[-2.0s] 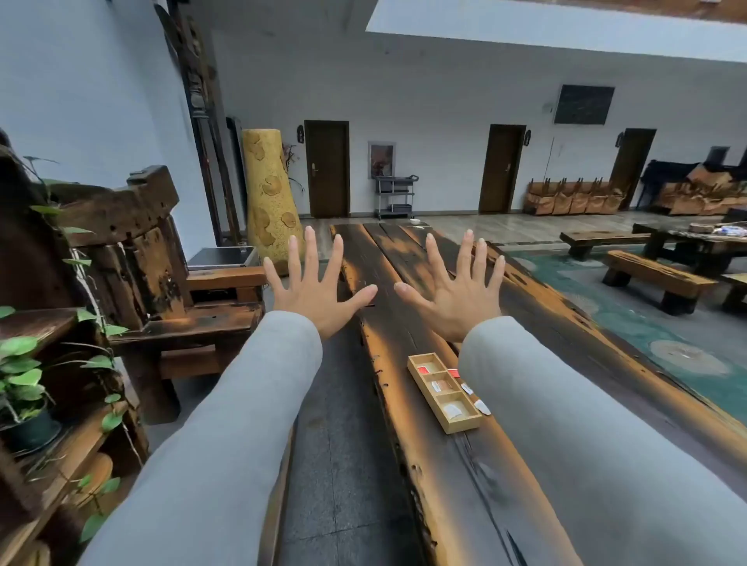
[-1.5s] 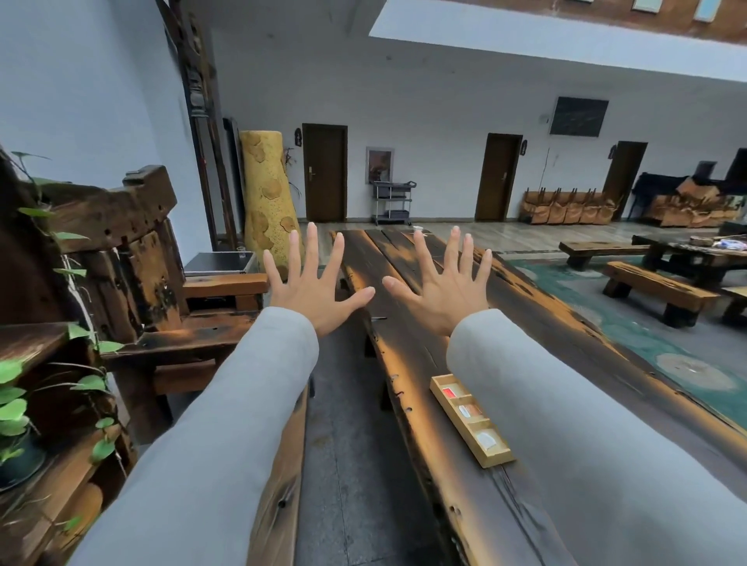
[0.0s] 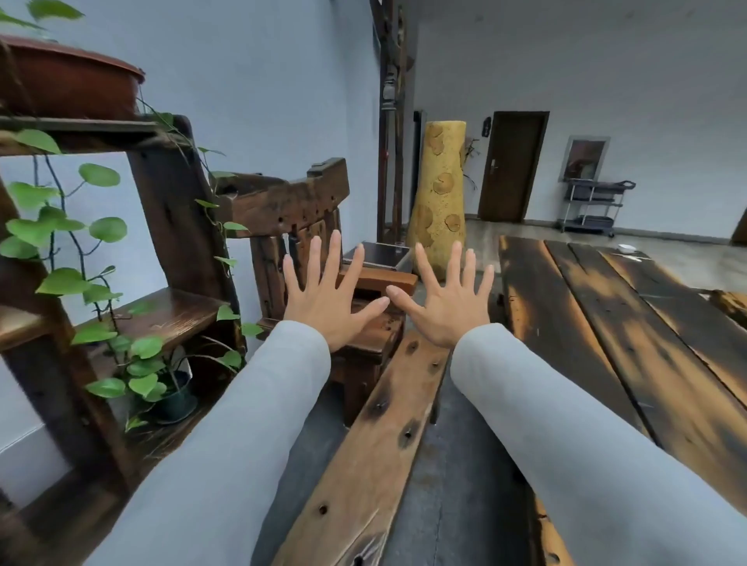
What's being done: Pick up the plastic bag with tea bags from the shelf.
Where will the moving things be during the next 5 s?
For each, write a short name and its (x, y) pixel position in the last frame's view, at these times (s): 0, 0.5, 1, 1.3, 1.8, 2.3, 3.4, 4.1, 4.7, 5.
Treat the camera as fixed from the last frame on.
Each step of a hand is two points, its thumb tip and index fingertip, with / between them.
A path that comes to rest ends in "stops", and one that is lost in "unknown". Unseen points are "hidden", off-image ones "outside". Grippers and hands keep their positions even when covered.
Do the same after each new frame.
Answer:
left hand: (385, 294)/(358, 243) (252, 313)/(217, 269) (11, 333)/outside outside outside outside outside outside outside outside
right hand: (393, 285)/(421, 243) (259, 291)/(280, 251) (51, 314)/(77, 266) outside outside outside outside outside outside outside

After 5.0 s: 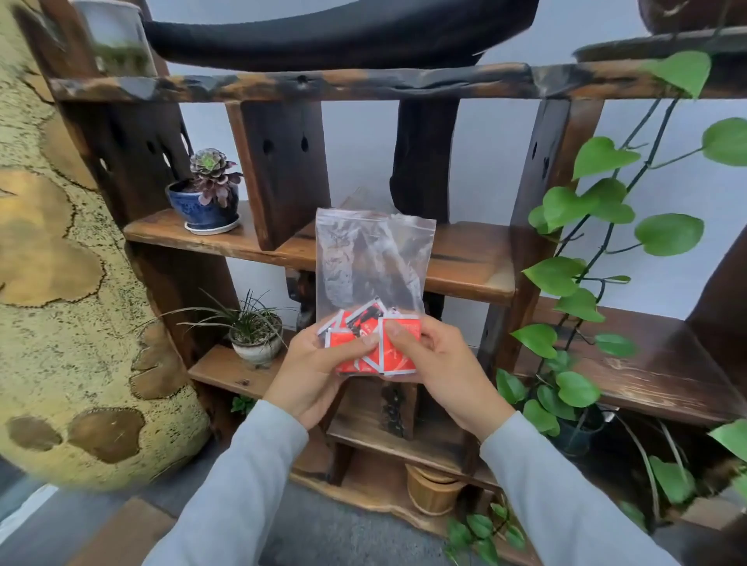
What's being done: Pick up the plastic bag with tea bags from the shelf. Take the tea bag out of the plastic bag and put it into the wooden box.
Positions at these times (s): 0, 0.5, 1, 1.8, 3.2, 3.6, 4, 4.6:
clear zip bag of red tea bags: (372, 292) (283, 247) (193, 239) (255, 270) hidden outside outside outside
clear zip bag for brown and white tea bags: (364, 201) (364, 201) (365, 211) (341, 232) outside outside outside outside
bunch of brown and white tea bags: (396, 228) (396, 228) (380, 217) (342, 253) outside outside outside outside
left hand: (378, 343)/(375, 316) (282, 293)/(283, 264) (191, 273)/(194, 245) (250, 299)/(254, 278) outside outside unknown
right hand: (391, 323)/(379, 316) (310, 243)/(296, 271) (345, 235)/(389, 203) (342, 226)/(327, 230) outside outside outside outside

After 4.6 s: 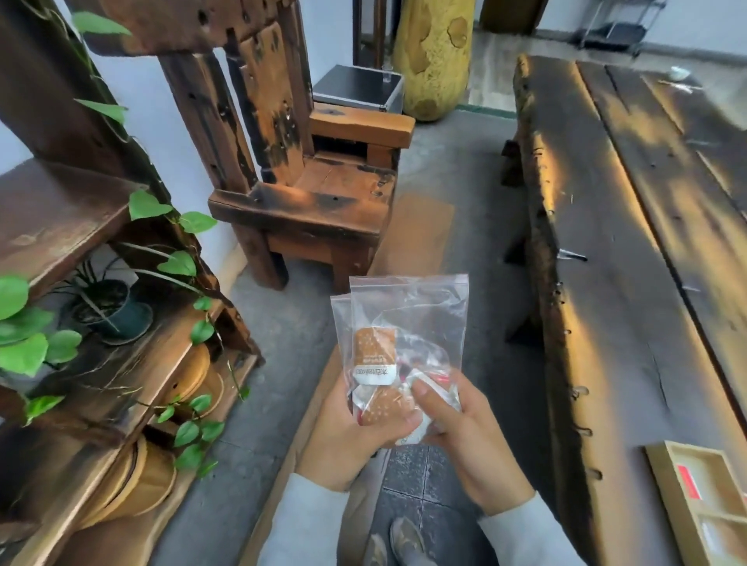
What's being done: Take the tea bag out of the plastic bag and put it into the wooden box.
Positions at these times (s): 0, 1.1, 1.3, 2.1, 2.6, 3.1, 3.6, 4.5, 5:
clear zip bag of red tea bags: (342, 321) (488, 337) (540, 346) (705, 395) outside outside outside outside (746, 401)
clear zip bag for brown and white tea bags: (406, 352) (586, 404) (665, 428) outside outside outside outside outside outside
bunch of brown and white tea bags: (392, 385) (557, 430) (629, 449) outside outside outside outside outside outside
left hand: (416, 422)/(396, 365) (551, 400)/(565, 391) (643, 427)/(638, 412) outside outside outside outside outside outside
right hand: (417, 382)/(407, 361) (597, 426)/(588, 411) (659, 447)/(667, 434) outside outside outside outside outside outside

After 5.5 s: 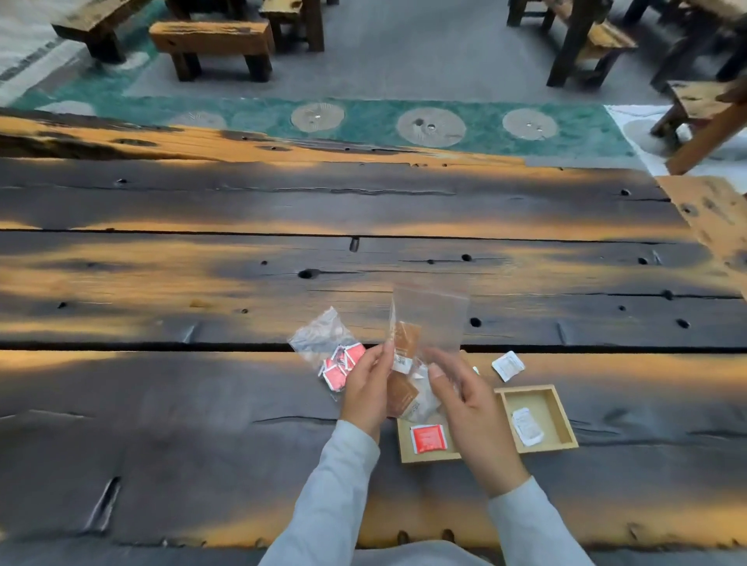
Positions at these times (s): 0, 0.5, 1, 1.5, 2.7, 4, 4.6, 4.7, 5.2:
clear zip bag for brown and white tea bags: (423, 350) (453, 421) (455, 397) (476, 408) (545, 382) (589, 429) stops
bunch of brown and white tea bags: (407, 376) (432, 402) (439, 389) hidden (567, 400) (592, 432) (576, 431) (566, 422) (565, 419)
left hand: (390, 344)/(407, 350) (412, 371)/(404, 399) (417, 358)/(407, 356) (479, 370)/(472, 383) (532, 329)/(527, 344) (545, 407)/(549, 400) (538, 411)/(545, 403) (539, 410)/(546, 403) (535, 416)/(547, 405)
right hand: (433, 369)/(420, 350) (488, 412)/(473, 407) (469, 406)/(477, 399) (516, 389)/(525, 394) (622, 383)/(590, 370) (655, 417)/(633, 403) (650, 423)/(628, 410) (650, 422)/(629, 409) (658, 422)/(635, 407)

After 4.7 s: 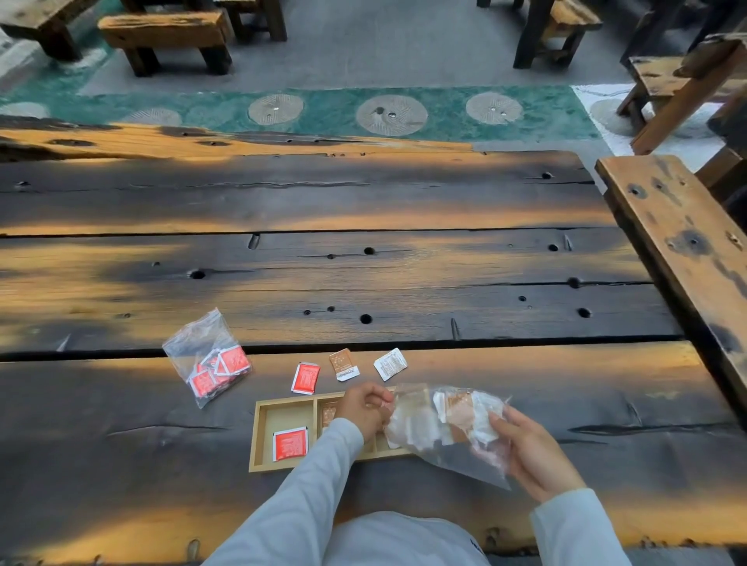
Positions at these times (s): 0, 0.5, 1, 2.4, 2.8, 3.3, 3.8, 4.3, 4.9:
clear zip bag for brown and white tea bags: (449, 432) (449, 430) (452, 432) (413, 396) (389, 390) (307, 293) (291, 286) stops
bunch of brown and white tea bags: (444, 420) (438, 418) (419, 418) (389, 426) stops
left hand: (389, 412)/(391, 404) (382, 418)/(391, 407) (384, 421)/(393, 409) (360, 386)/(356, 377) (317, 373)/(321, 381) (267, 313)/(272, 313) (244, 348)/(247, 351) (211, 371)/(198, 397) (209, 366)/(197, 352)
right hand: (487, 421)/(475, 408) (492, 422)/(474, 407) (496, 418)/(475, 398) (455, 381)/(450, 370) (440, 360)/(423, 367) (418, 362)/(410, 379) (411, 390)/(404, 397) (386, 392)/(382, 399) (349, 396)/(346, 402)

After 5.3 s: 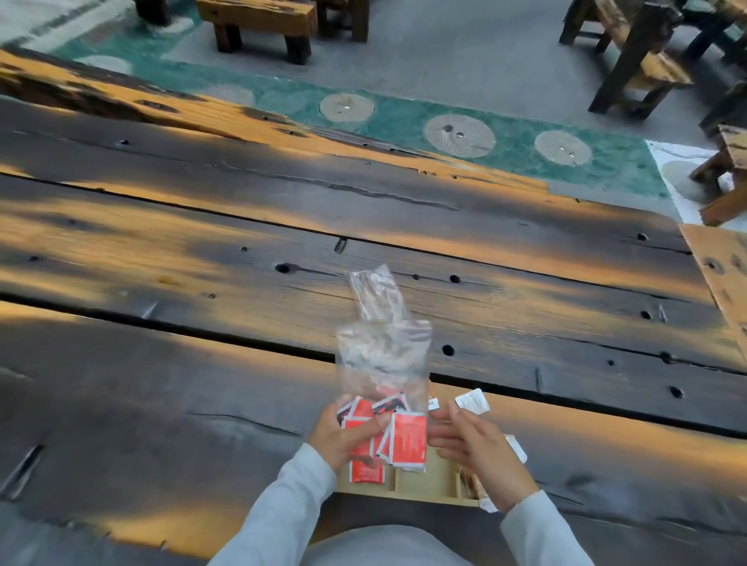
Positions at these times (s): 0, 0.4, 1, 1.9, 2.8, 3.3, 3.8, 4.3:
clear zip bag of red tea bags: (383, 391) (432, 463) (432, 443) (468, 430) (459, 440) (425, 469) stops
left hand: (393, 428)/(380, 409) (426, 457)/(428, 458) (415, 424)/(402, 412) (446, 420)/(430, 434) (415, 385)/(405, 400) (383, 446)/(377, 426) (366, 456)/(354, 438) (366, 451)/(356, 437)
right hand: (448, 402)/(429, 417) (489, 422)/(484, 412) (459, 481)/(456, 447) (523, 458)/(524, 443) (531, 459)/(492, 426) (474, 459)/(459, 451) (460, 463)/(459, 447) (462, 462)/(461, 446)

